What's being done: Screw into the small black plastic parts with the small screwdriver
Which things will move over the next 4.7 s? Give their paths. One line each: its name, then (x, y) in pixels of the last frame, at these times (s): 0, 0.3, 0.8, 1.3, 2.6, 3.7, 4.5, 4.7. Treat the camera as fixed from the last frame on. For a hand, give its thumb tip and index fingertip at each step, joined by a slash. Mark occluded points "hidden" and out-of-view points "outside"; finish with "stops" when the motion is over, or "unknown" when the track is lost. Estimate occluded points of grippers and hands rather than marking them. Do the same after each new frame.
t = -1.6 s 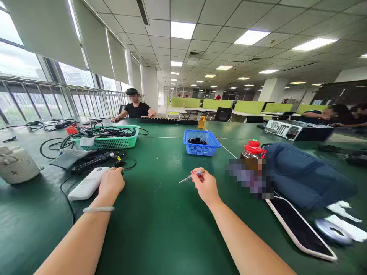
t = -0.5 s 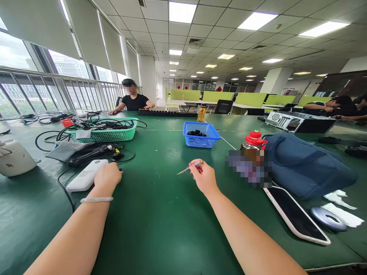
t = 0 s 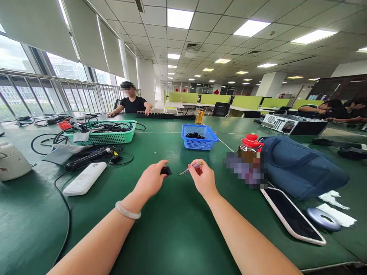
small screwdriver: (190, 169) (191, 169) (186, 173) (179, 186) (184, 184) (187, 184) (179, 196) (184, 192)
black plastic part: (166, 170) (173, 180) stops
left hand: (164, 174)/(167, 162) (174, 184)/(177, 172) (175, 186)/(178, 177) (174, 185)/(177, 179) (174, 186)/(178, 179) (175, 186)/(177, 178) (172, 186)/(178, 176) (173, 186)/(177, 174)
right hand: (190, 165)/(192, 167) (196, 161)/(195, 168) (186, 173)/(183, 178) (177, 183)/(175, 186) (176, 178)/(177, 189) (180, 179)/(184, 188) (173, 190)/(176, 196) (177, 185)/(178, 192)

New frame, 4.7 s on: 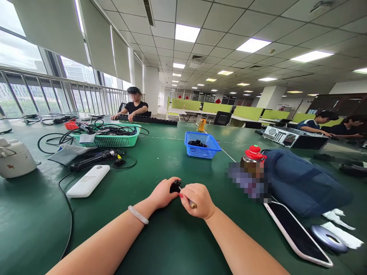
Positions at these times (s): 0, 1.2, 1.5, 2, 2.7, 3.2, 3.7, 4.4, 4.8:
small screwdriver: (189, 202) (191, 186) (184, 182) (185, 181) (194, 177) (189, 179) (197, 174) (193, 176) (197, 176)
left hand: (176, 194)/(180, 182) (178, 197)/(182, 182) (178, 198)/(184, 190) (180, 196)/(184, 189) (179, 194)/(186, 183) (180, 196)/(186, 182) (176, 189)/(183, 178) (183, 194)/(183, 180) (158, 183)/(165, 181)
right hand: (182, 194)/(183, 201) (185, 179)/(187, 187) (182, 181)/(180, 185) (190, 175)/(183, 169) (205, 168)/(203, 166) (194, 174)/(190, 171) (205, 170)/(206, 168) (196, 173)/(195, 172) (203, 171)/(202, 170)

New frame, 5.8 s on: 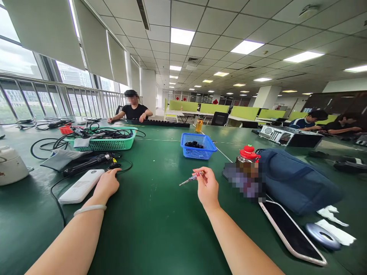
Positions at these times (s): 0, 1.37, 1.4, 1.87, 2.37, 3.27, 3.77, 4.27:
tiny black plastic piece: hidden (117, 170) (115, 168) (102, 168) (108, 174) (109, 174) stops
left hand: (114, 180)/(120, 169) (120, 169)/(119, 165) (119, 168)/(117, 164) (104, 168)/(106, 163) (109, 174)/(110, 170) (113, 172)/(113, 172) stops

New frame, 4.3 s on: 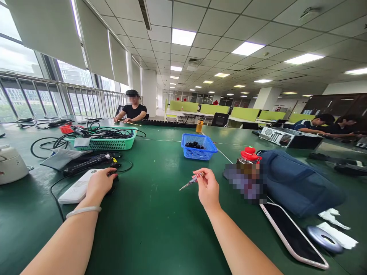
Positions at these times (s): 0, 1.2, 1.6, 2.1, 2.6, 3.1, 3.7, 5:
left hand: (115, 173)/(115, 170) (114, 170)/(114, 169) (111, 170)/(115, 161) (114, 173)/(115, 160) (113, 175)/(117, 160) (112, 178)/(117, 159) (114, 176)/(118, 160) (117, 179)/(112, 180)

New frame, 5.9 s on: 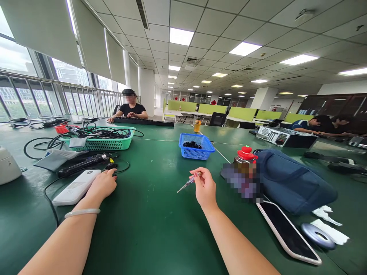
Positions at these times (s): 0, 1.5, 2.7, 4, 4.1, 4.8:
black plastic part: hidden (115, 176) (115, 176) (115, 177) (115, 177) (141, 182)
left hand: (114, 177)/(115, 169) (123, 177)/(114, 173) (119, 176)/(113, 172) (114, 177)/(118, 173) stops

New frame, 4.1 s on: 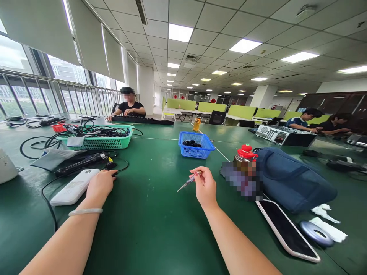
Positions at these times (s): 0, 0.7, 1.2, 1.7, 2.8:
small screwdriver: (189, 182) (188, 181) (188, 179) (181, 180) hidden
black plastic part: (114, 176) (141, 181) (162, 185) (166, 190) (164, 190)
left hand: (114, 176)/(117, 171) (113, 177)/(120, 171) (160, 190)/(164, 172) (167, 195)/(170, 181) (169, 193)/(175, 188)
right hand: (196, 172)/(195, 171) (195, 171)/(194, 171) (195, 171)/(194, 170) (186, 176)/(185, 174) (174, 193)/(165, 193)

